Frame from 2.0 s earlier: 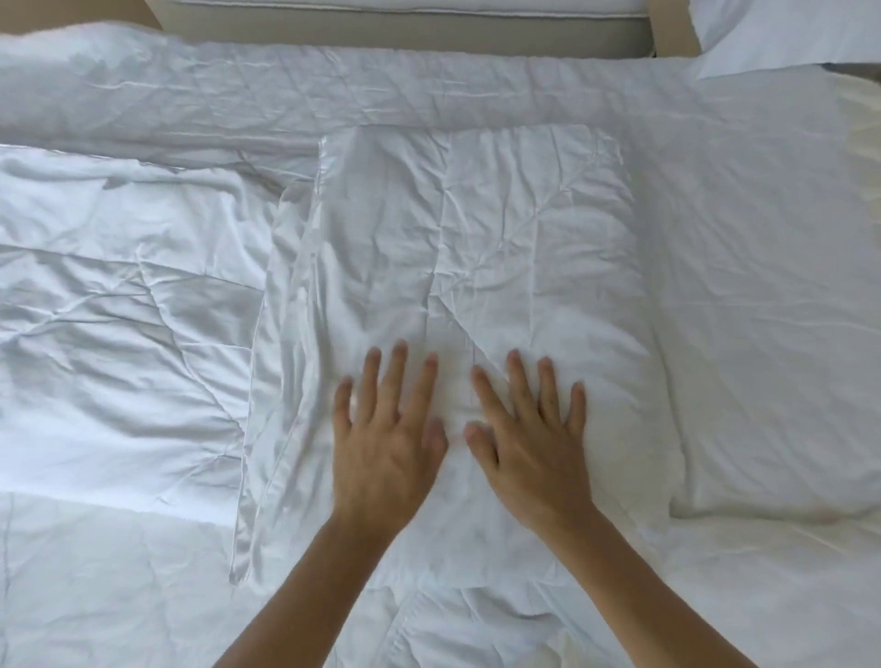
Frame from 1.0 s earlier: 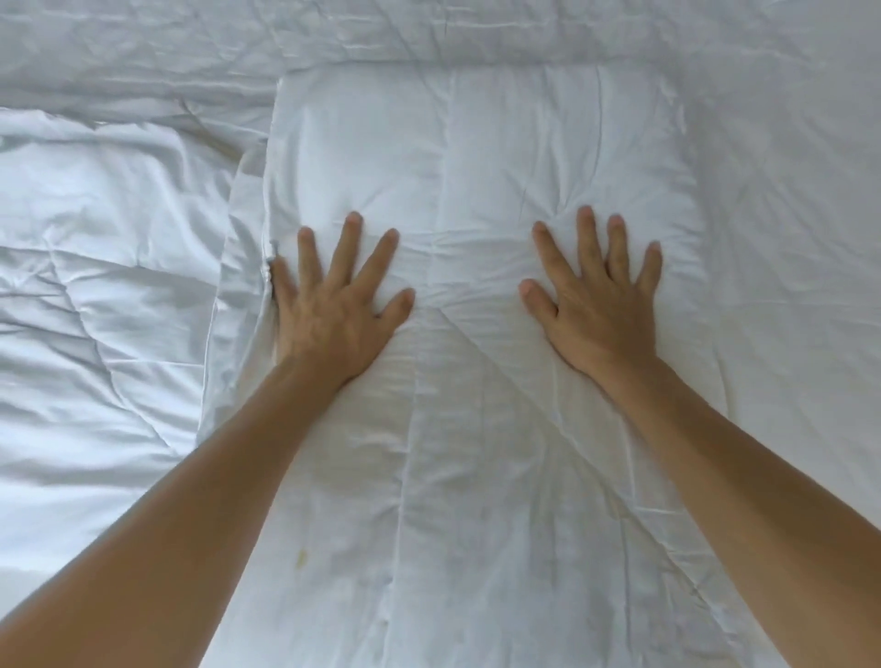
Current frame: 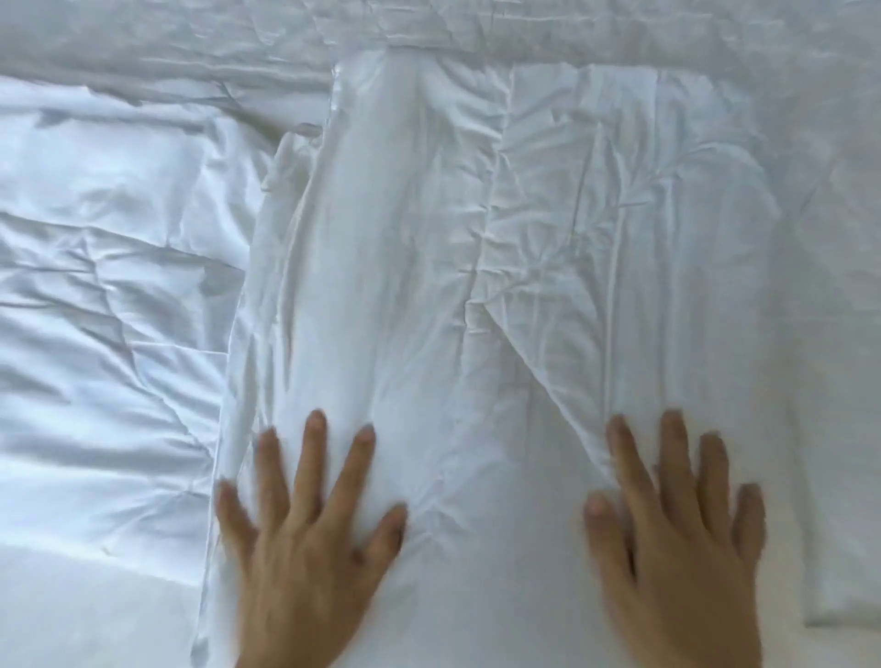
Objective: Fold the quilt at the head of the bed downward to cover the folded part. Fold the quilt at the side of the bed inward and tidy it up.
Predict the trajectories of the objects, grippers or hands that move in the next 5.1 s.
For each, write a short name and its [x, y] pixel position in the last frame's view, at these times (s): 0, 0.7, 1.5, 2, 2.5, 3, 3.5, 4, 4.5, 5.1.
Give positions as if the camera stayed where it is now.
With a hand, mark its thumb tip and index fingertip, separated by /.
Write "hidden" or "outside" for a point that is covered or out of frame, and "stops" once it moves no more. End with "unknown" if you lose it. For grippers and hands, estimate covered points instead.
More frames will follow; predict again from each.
white quilt: [413, 344] [418, 320] [373, 267] outside stops
left hand: [398, 514]/[364, 435] [307, 481]/[309, 424] [300, 576]/[277, 498] unknown
right hand: [597, 506]/[626, 431] [599, 484]/[630, 432] [643, 615]/[682, 550] unknown

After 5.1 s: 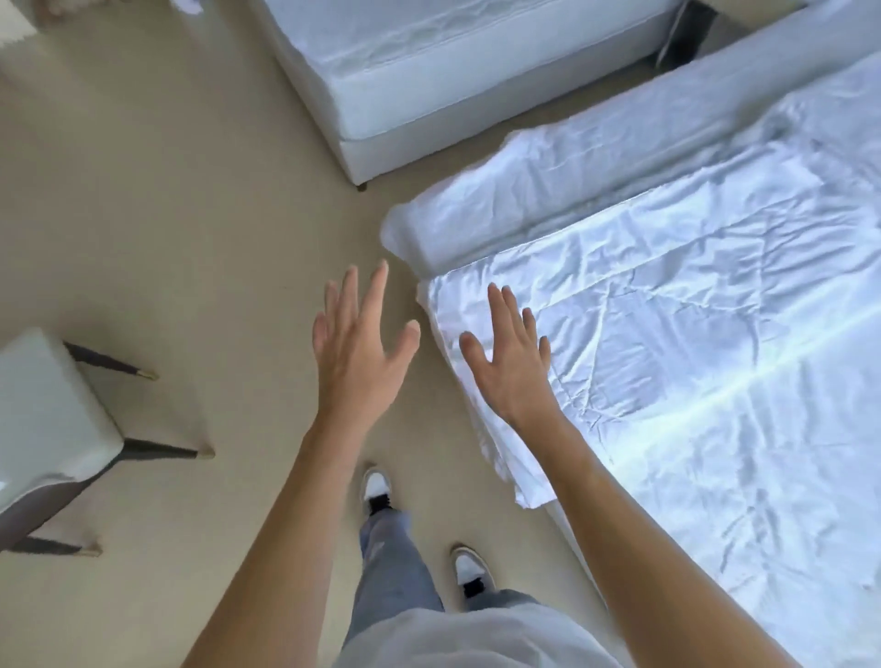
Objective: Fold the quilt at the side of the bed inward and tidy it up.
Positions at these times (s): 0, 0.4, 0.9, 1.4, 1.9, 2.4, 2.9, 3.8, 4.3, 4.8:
white quilt: [674, 289] [674, 289] [674, 289] [674, 289] [651, 267] [617, 290] [601, 311] [575, 306] [574, 318] [637, 247]
left hand: [410, 321]/[376, 265] [415, 213]/[411, 168] [509, 179]/[528, 150] [548, 224]/[550, 216] [532, 241]/[526, 233] [554, 243]/[555, 240] [492, 258]/[501, 277] [445, 269]/[437, 289] [461, 296]/[475, 321] [558, 207]/[577, 245]
right hand: [468, 331]/[495, 285] [493, 238]/[531, 222] [541, 234]/[576, 245] [516, 257]/[537, 286] [473, 278]/[483, 303] [456, 300]/[448, 331] [439, 299]/[435, 304] [447, 286]/[448, 311] [420, 296]/[445, 312] [531, 197]/[536, 240]

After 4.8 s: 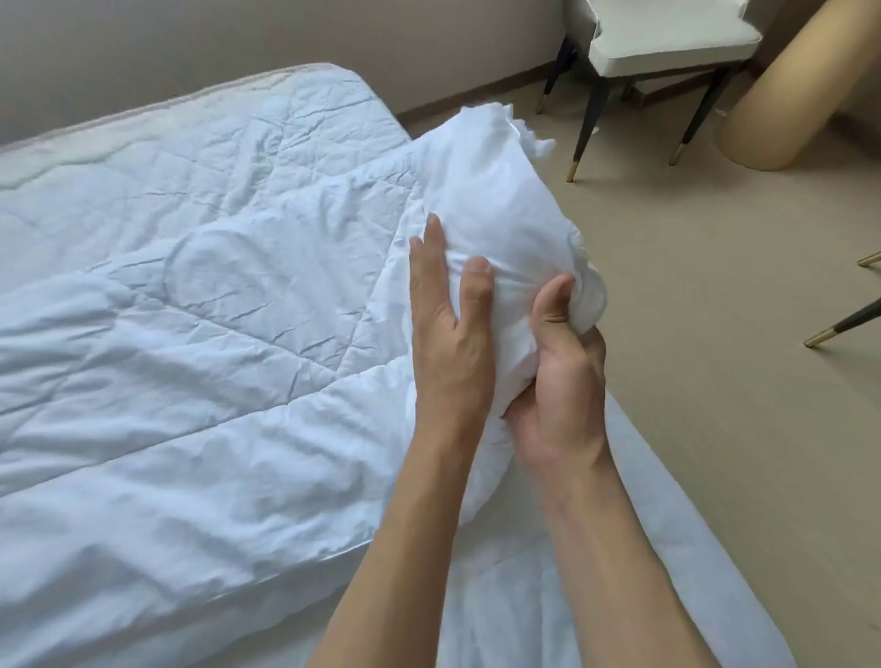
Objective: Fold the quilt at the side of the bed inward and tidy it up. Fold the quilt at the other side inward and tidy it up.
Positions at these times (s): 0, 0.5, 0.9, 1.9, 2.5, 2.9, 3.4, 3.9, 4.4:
white quilt: [262, 386] outside outside outside outside outside outside outside outside
left hand: [473, 256]/[431, 215] outside outside outside outside outside outside outside [7, 579]/outside
right hand: [550, 265]/[508, 260] outside outside outside outside [11, 329]/[19, 287] [42, 398]/[84, 351] [110, 543]/[140, 478] [175, 548]/[240, 526]

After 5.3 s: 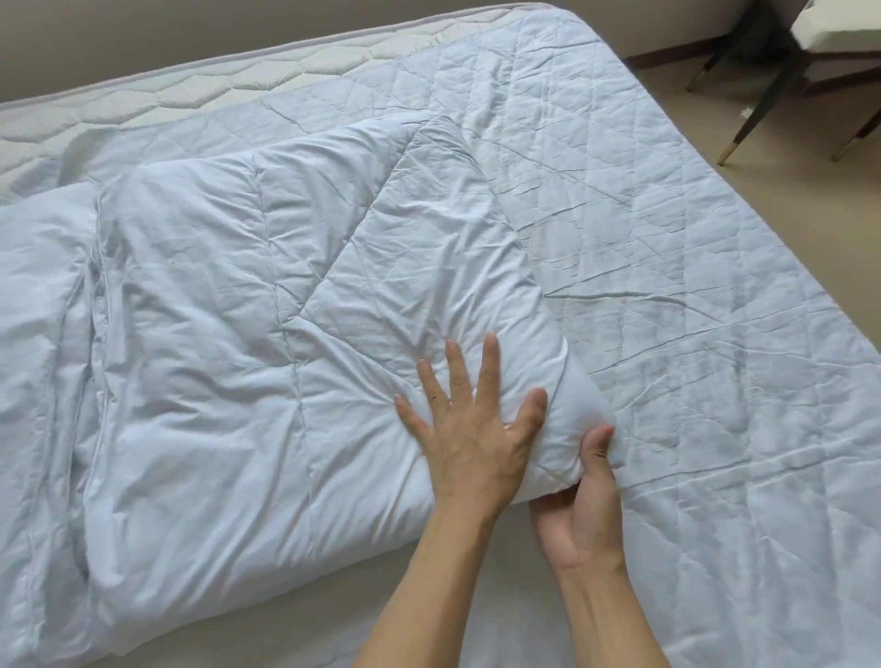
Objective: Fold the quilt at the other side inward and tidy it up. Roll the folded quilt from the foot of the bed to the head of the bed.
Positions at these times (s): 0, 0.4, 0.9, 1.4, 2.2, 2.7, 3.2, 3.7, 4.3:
white quilt: [289, 365] outside outside outside outside outside outside outside outside
left hand: [538, 390]/[486, 332] outside/[54, 255] unknown
right hand: [597, 404]/[548, 394] [73, 405]/outside outside outside outside outside outside outside outside

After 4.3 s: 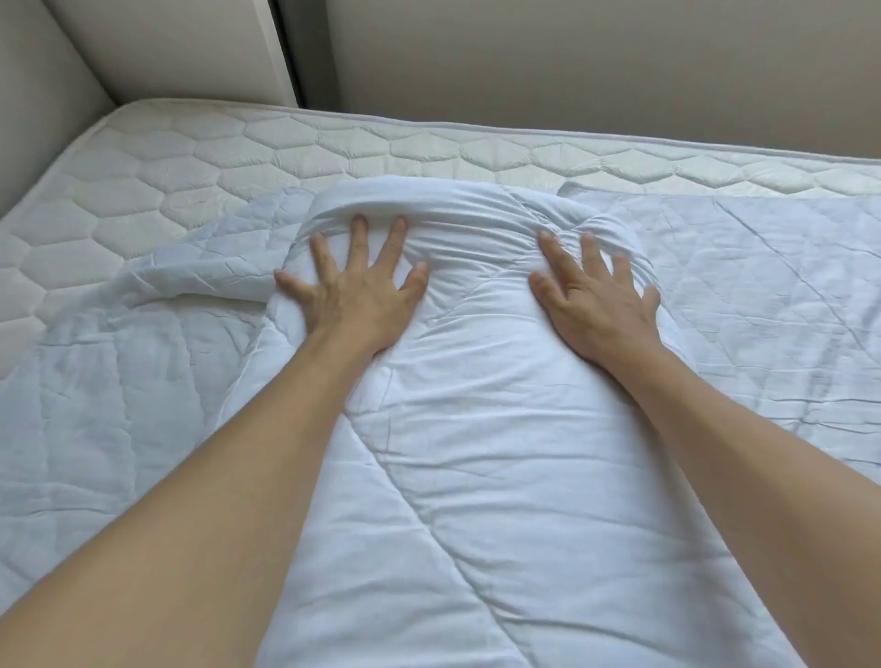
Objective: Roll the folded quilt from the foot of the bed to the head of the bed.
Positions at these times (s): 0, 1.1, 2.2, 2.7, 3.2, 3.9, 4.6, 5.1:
white quilt: [482, 427] [463, 459] [460, 552] [463, 543] [462, 452] [470, 393] [471, 513] [466, 544]
left hand: [424, 261]/[399, 215] [457, 403]/[433, 332] outside/[379, 577] [472, 551]/[441, 455] [451, 292]/[428, 239] [374, 307]/[352, 267] [351, 524]/[331, 445] [287, 563]/[239, 479]
right hand: [535, 272]/[545, 233] [448, 382]/[480, 315] outside/[599, 590] [589, 528]/[610, 453] [512, 349]/[532, 299] [507, 374]/[525, 325] [529, 426]/[546, 365] [604, 657]/[617, 563]

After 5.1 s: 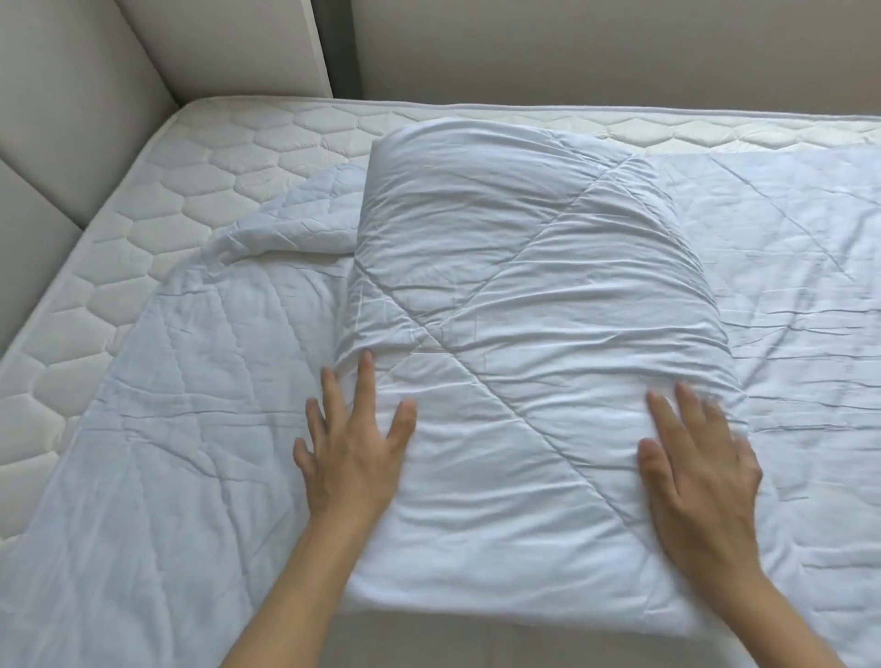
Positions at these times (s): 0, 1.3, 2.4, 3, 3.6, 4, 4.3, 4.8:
white quilt: [537, 379] [469, 366] outside [75, 327] [142, 335] [5, 345] [40, 360] [40, 360]
left hand: [410, 398]/[366, 350] [294, 329]/[296, 349] outside [102, 494]/[116, 427] [44, 234]/[31, 205] outside outside unknown
right hand: [641, 439]/[646, 393] [623, 342]/[650, 388] outside [76, 400]/[119, 360] [120, 215]/[145, 181] [9, 378]/[63, 313] outside/[38, 381] unknown

